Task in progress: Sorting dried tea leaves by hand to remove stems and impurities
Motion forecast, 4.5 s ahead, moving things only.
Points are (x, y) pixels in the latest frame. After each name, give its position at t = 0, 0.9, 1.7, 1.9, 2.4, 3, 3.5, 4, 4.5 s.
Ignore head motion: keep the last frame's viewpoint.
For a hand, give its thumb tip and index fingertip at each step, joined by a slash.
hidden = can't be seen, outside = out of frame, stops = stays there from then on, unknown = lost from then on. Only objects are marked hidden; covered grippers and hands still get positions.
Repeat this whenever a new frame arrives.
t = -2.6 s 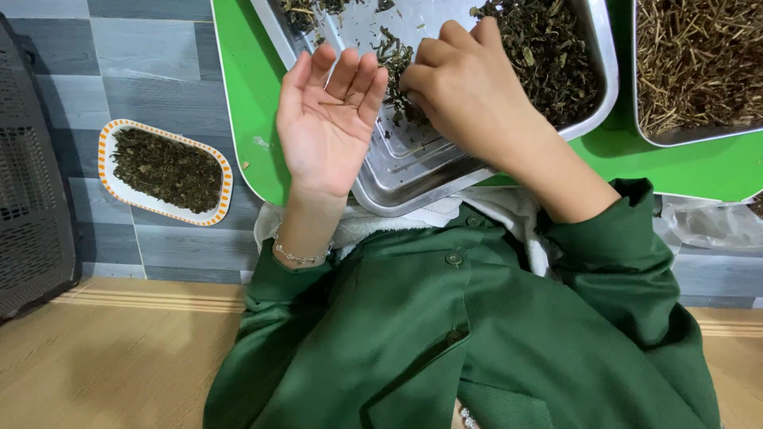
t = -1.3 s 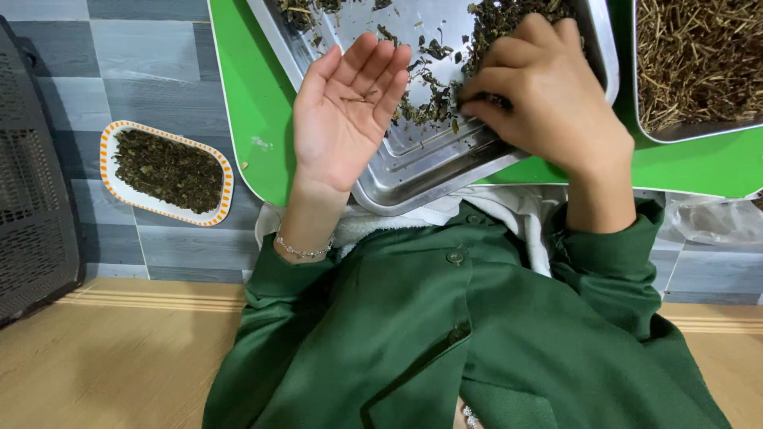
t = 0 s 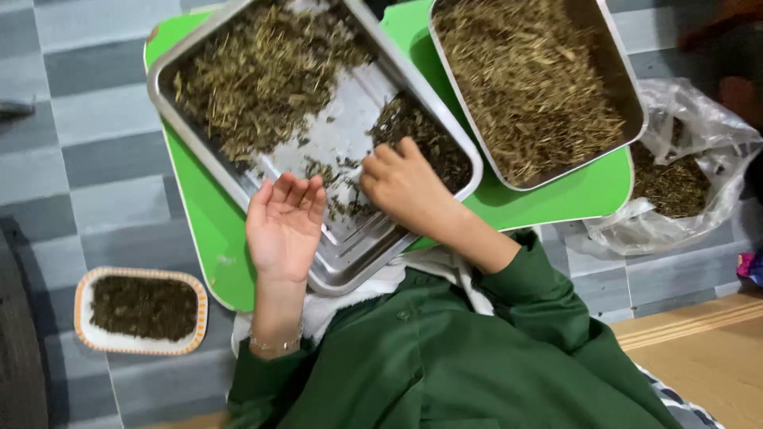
small bunch of thin tea stems: (290, 210) (318, 213) (303, 220) (309, 218) (305, 218) (304, 218) (307, 218) (303, 218) (280, 223)
pile of dark dried tea leaves: (420, 137) (420, 137) (420, 137) (420, 137) (420, 140) (414, 148) (411, 152) (405, 162) (389, 160)
left hand: (268, 187)/(290, 176) (299, 185)/(328, 167) (283, 194)/(307, 180) (287, 194)/(310, 181) (279, 196)/(301, 183) (278, 197)/(299, 184) (280, 197)/(301, 185) (277, 197)/(299, 185) (252, 203)/(271, 188)
right hand: (365, 183)/(372, 186) (357, 190)/(360, 190) (363, 189)/(368, 179) (357, 175)/(361, 175) (354, 193)/(347, 165) (354, 224)/(354, 166) (351, 232)/(348, 175) (344, 294)/(330, 223) (382, 239)/(379, 206)

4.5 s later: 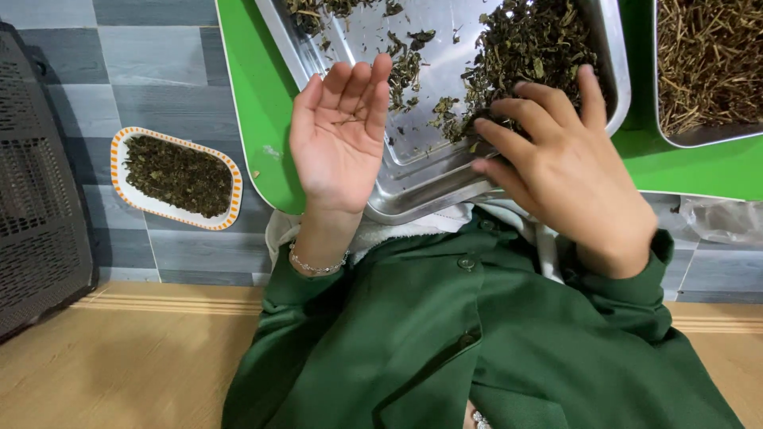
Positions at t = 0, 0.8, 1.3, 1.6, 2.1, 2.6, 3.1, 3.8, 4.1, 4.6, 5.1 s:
small bunch of thin tea stems: (347, 119) (354, 118) (356, 116) (358, 115) (359, 110) (355, 111) (353, 110) (394, 127) (330, 115) (319, 118) (328, 116)
left hand: (315, 83)/(346, 68) (322, 83)/(355, 70) (325, 80)/(360, 70) (326, 78)/(361, 67) (329, 71)/(367, 60) (331, 68)/(368, 58) (333, 69)/(365, 61) (385, 77)/(433, 58) (304, 65)/(338, 40) (293, 71)/(317, 49) (302, 73)/(332, 56)
right hand: (471, 169)/(478, 123) (457, 119)/(466, 121) (516, 102)/(515, 112) (504, 104)/(505, 103) (478, 104)/(483, 101) (476, 103)/(492, 98) (477, 119)/(482, 121) (425, 137)/(410, 127) (441, 165)/(428, 125) (427, 227)/(424, 133) (413, 184)/(460, 76)

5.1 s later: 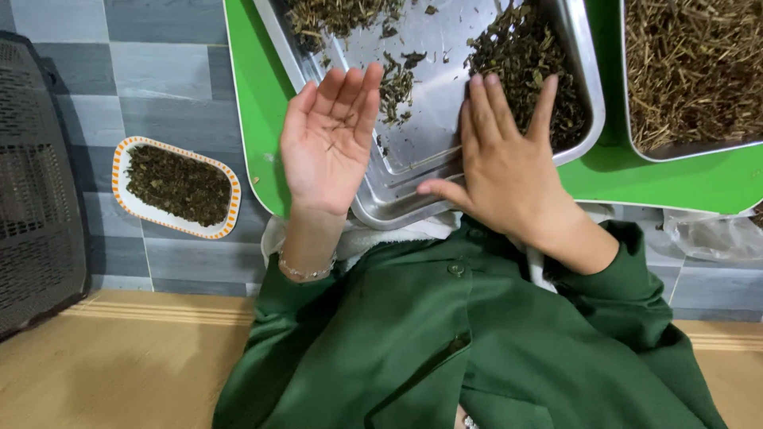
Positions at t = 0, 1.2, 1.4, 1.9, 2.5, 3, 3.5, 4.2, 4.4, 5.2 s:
small bunch of thin tea stems: (335, 129) (349, 130) (352, 130) (352, 130) (355, 129) (361, 132) (341, 127) (332, 131) (334, 130) (368, 133)
left hand: (312, 89)/(341, 75) (328, 89)/(358, 81) (330, 88)/(361, 80) (328, 88)/(361, 81) (330, 89)/(362, 82) (343, 90)/(383, 64) (311, 92)/(340, 64) (298, 98)/(323, 80) (300, 96)/(326, 80) (357, 89)/(384, 83)
right hand: (412, 194)/(457, 96) (419, 125)/(449, 40) (410, 131)/(440, 38) (436, 133)/(481, 46) (425, 74)/(436, 88) (381, 124)/(388, 122) (408, 121)/(398, 113) (409, 128)/(413, 134) (417, 122)/(426, 131) (393, 101)/(388, 100)

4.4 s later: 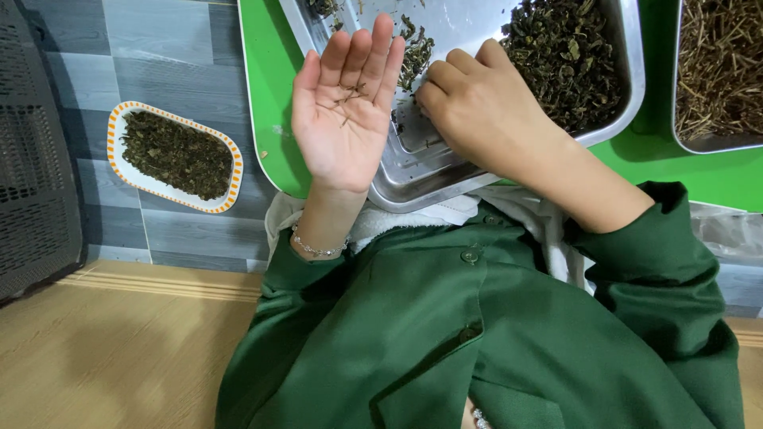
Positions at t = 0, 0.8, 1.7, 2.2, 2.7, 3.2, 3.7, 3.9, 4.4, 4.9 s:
small bunch of thin tea stems: (349, 98) (385, 103) (336, 90) (340, 85) (347, 88) (367, 85) (359, 88) (362, 87) (364, 86) (381, 89)
left hand: (312, 57)/(344, 39) (376, 53)/(406, 46) (299, 51)/(333, 11) (312, 42)/(350, 7) (317, 47)/(348, 15) (344, 40)/(384, 6) (331, 44)/(368, 12) (334, 43)/(371, 8) (338, 42)/(380, 8) (359, 43)/(407, 15)
right hand: (437, 94)/(446, 105) (417, 67)/(412, 64) (424, 101)/(430, 87) (406, 44)/(416, 40) (416, 74)/(420, 74) (392, 74)/(393, 66) (444, 59)/(449, 64) (436, 60)/(459, 62) (441, 61)/(459, 61) (456, 50)/(465, 44)

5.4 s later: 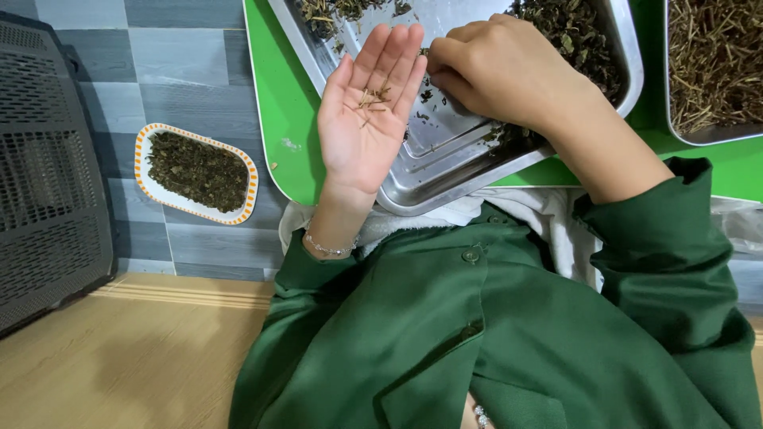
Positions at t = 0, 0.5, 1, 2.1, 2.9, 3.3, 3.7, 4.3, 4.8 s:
left hand: (347, 58)/(386, 31) (354, 57)/(397, 28) (332, 59)/(358, 28) (333, 61)/(361, 34) (334, 59)/(362, 34) (335, 58)/(364, 34) (336, 58)/(366, 34) (339, 56)/(369, 33) (349, 53)/(386, 22)
right hand: (439, 72)/(448, 65) (435, 80)/(433, 75) (436, 72)/(421, 61) (450, 62)/(454, 56) (448, 49)/(468, 56) (483, 48)/(481, 45) (480, 70)/(479, 58) (465, 59)/(480, 59) (427, 53)/(418, 49)

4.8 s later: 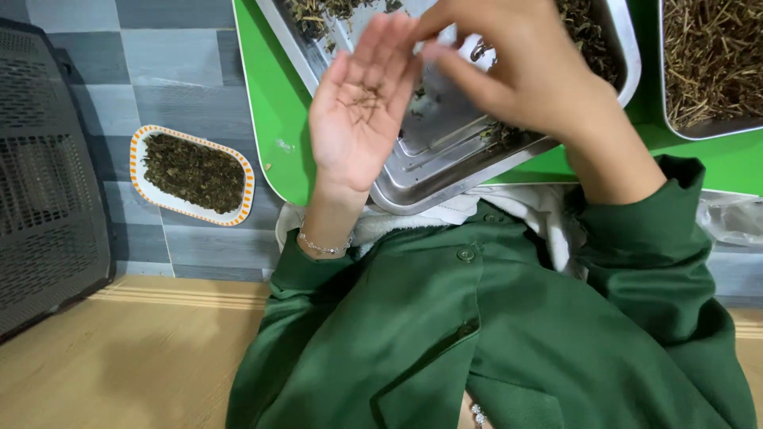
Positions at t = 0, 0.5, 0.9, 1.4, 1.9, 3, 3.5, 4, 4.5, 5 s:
small bunch of thin tea stems: (366, 99) (357, 101) (359, 102) (362, 99) (365, 92) (359, 97) (360, 93) (355, 93) (348, 95) (349, 99)
pile of dark dried tea leaves: (582, 48) (582, 48) (582, 48) (582, 48) (582, 48) (582, 48) (582, 48) (582, 48) (550, 63) (545, 63)
left hand: (344, 53)/(381, 21) (329, 60)/(356, 28) (329, 60)/(359, 30) (333, 57)/(367, 30) (335, 52)/(374, 19) (329, 59)/(360, 28) (327, 58)/(361, 24) (321, 60)/(349, 24) (313, 63)/(333, 28) (313, 66)/(332, 33)
right hand: (422, 52)/(413, 49) (439, 102)/(424, 83) (441, 87)/(450, 67) (441, 68)/(451, 64) (445, 50)/(448, 42) (419, 72)/(431, 81) (418, 72)/(427, 67) (423, 131)/(420, 90) (409, 197)/(430, 90) (419, 182)/(455, 81)

